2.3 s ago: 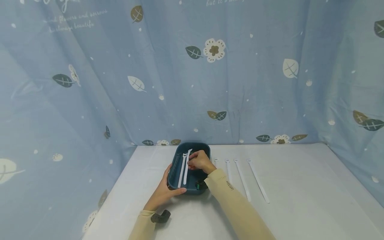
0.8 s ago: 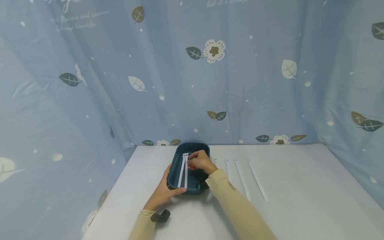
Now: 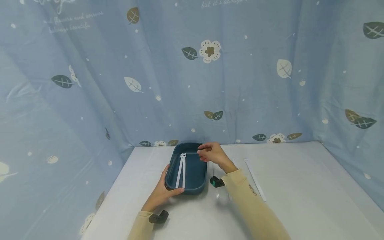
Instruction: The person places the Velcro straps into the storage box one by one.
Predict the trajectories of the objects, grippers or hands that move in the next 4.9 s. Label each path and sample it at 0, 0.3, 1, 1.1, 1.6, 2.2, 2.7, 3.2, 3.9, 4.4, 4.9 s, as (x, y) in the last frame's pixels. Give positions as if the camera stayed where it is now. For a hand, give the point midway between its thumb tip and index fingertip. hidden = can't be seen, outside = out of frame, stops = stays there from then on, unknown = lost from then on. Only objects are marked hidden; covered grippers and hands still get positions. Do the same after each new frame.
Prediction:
right hand: (196, 151) (208, 148) (236, 148) (240, 148) (247, 153) (254, 161) (254, 164) (254, 167) (253, 170) (251, 173) (248, 174)

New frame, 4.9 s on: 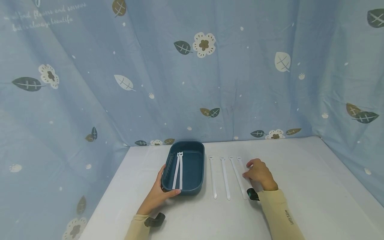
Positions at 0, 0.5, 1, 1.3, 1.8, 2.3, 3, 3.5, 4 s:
white Velcro strap: (250, 178) (249, 178) (250, 178) (251, 179) (249, 177) (247, 175) (244, 171) (242, 170) (240, 169)
right hand: (247, 173) (248, 173) (248, 173) (249, 173) (250, 170) (248, 167) (245, 163) (243, 161) (241, 160)

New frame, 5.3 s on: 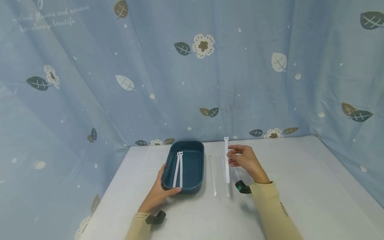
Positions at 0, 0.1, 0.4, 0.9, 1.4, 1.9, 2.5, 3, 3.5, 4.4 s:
white Velcro strap: (227, 160) (225, 159) (219, 158) (212, 157) (206, 157) (199, 158) (193, 160) (189, 162) (187, 164) (186, 165)
right hand: (227, 152) (226, 151) (220, 150) (213, 150) (206, 150) (199, 151) (192, 153) (189, 155) (187, 157) (185, 157)

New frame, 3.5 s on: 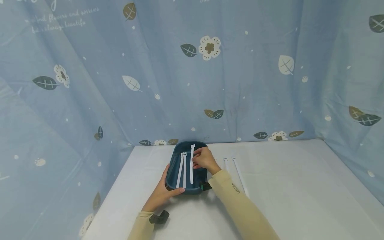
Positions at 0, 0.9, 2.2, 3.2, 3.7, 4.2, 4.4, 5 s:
right hand: (191, 157) (189, 158) (189, 158) (188, 157) (196, 148) (215, 148) (223, 149) (238, 152)

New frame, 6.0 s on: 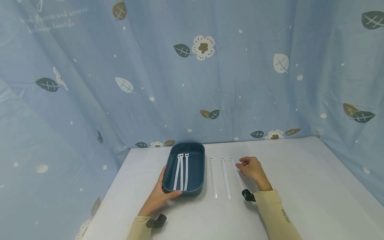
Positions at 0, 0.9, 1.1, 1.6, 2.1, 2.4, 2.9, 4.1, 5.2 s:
white Velcro strap: (239, 178) (239, 179) (239, 179) (239, 179) (239, 179) (239, 179) (237, 179) (236, 176) (232, 172)
right hand: (239, 165) (238, 170) (238, 170) (238, 172) (237, 173) (237, 173) (236, 174) (236, 169) (233, 165)

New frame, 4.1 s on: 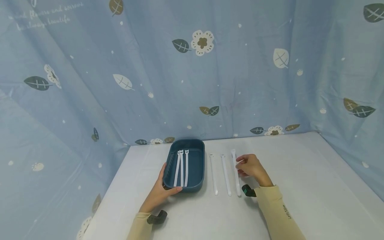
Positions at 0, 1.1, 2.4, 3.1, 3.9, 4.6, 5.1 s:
white Velcro strap: (236, 173) (232, 169) (222, 161) (214, 156) (205, 156) (198, 155) (194, 155)
right hand: (236, 166) (233, 162) (223, 153) (215, 149) (206, 148) (199, 148) (195, 149)

